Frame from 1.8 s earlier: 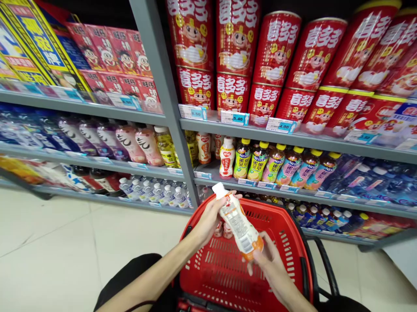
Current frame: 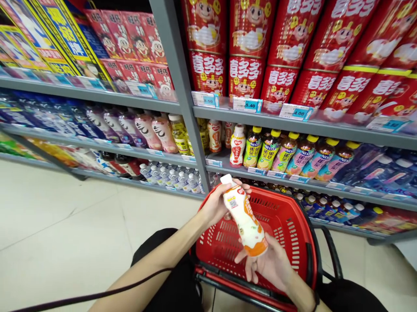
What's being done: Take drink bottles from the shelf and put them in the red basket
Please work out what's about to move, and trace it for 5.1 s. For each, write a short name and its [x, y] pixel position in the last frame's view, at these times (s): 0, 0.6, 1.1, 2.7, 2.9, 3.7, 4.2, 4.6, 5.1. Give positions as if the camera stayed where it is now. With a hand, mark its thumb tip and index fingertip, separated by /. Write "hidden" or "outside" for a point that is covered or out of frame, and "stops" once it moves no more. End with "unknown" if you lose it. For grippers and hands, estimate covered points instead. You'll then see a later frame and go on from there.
white and orange drink bottle: [244, 217] [252, 215] [255, 214] [255, 217] [254, 219] [254, 219] [254, 219] hidden hidden
white and orange drink bottle: [215, 135] [215, 135] [215, 135] [215, 135] [215, 135] [212, 142] [209, 148] [249, 209] [252, 216]
left hand: [232, 184]/[240, 184] [238, 190]/[247, 184] [253, 207]/[249, 202] [257, 208]/[255, 207] [227, 154]/[230, 157] unknown
right hand: [263, 231]/[242, 245] [269, 224]/[252, 254] [276, 217]/[274, 222] [275, 237]/[275, 238] [272, 241]/[273, 242] [271, 241]/[272, 239] [272, 242]/[270, 245] [265, 210]/[249, 220] [263, 222]/[245, 228]

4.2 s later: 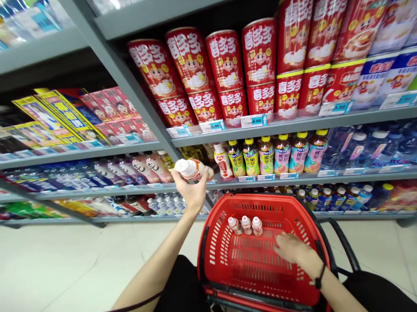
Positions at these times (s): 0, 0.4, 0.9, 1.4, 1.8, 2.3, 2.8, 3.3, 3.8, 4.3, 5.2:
white and orange drink bottle: [194, 170] [243, 217] [248, 224] [243, 227] [239, 225] [240, 228] [241, 221] [243, 221] [242, 221] [242, 221] [245, 217]
left hand: [207, 168]/[187, 162] [241, 199]/[242, 199] [250, 218]/[246, 204] [235, 203]/[243, 206] [224, 202]/[236, 198] [226, 209]/[236, 203] [220, 195]/[231, 191] [219, 197]/[232, 187] [219, 197]/[231, 187] [221, 200]/[231, 193] [217, 198]/[227, 195]
right hand: [276, 246]/[275, 250] [256, 215]/[246, 228] [253, 227]/[241, 237] [247, 237]/[241, 235] [240, 260]/[240, 241] [238, 266]/[243, 242] [246, 250]/[244, 253] [253, 242]/[241, 256] [252, 244]/[242, 256] [248, 252]/[261, 234] [251, 249]/[258, 232]

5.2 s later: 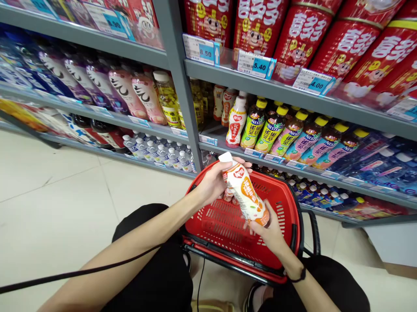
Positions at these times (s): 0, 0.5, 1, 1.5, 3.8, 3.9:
white and orange drink bottle: [245, 191] [238, 194] [242, 197] [239, 195] [254, 200] [254, 200]
left hand: [232, 163]/[242, 164] [241, 162]/[242, 166] [236, 160]/[244, 165] [234, 158]/[244, 161] [267, 202]/[265, 200] [266, 203]/[264, 200]
right hand: [248, 223]/[255, 209] [244, 223]/[240, 210] [262, 222]/[236, 234] [254, 221]/[239, 217] [284, 201]/[282, 201] [284, 201]/[281, 201]

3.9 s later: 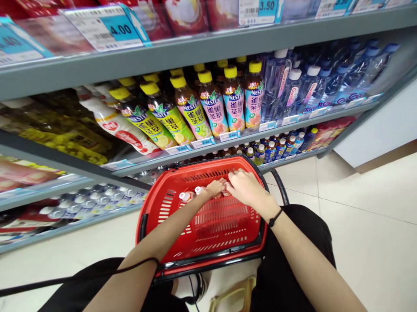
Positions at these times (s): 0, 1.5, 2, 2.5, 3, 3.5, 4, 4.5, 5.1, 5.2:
white and orange drink bottle: [222, 187] [212, 198] [212, 198] hidden hidden hidden hidden hidden hidden hidden
white and red peanut milk bottle: hidden [126, 129] [99, 161] [152, 211] [154, 217] [157, 216] stops
left hand: [232, 185]/[232, 182] [136, 142]/[114, 133] [96, 165]/[91, 157] [148, 195]/[149, 173] [164, 204]/[153, 186] [163, 201]/[155, 186] [165, 201]/[156, 179] stops
right hand: [228, 182]/[230, 181] [219, 205]/[221, 208] [192, 200]/[195, 206] [179, 212]/[172, 223] [179, 213]/[172, 231] stops

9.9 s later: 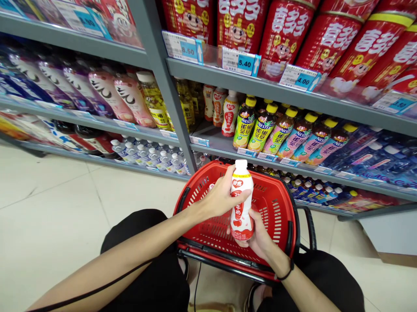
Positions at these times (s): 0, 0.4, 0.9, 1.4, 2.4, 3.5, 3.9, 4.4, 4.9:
white and red peanut milk bottle: [242, 201] [242, 201] [242, 202] [241, 202] [241, 202] [237, 189] [238, 188] stops
left hand: [249, 192]/[243, 170] [249, 192]/[243, 174] [249, 192]/[242, 177] [249, 192]/[241, 178] [248, 190]/[242, 174] [220, 153]/[236, 159] [217, 154]/[237, 156] [216, 156]/[235, 155] [218, 156]/[239, 157]
right hand: [248, 207]/[232, 222] [248, 207]/[232, 222] [248, 207]/[233, 222] [248, 208]/[232, 223] [248, 206]/[231, 222] [251, 216]/[264, 198] [245, 219]/[261, 202] [259, 202]/[241, 232] [260, 198]/[239, 218]

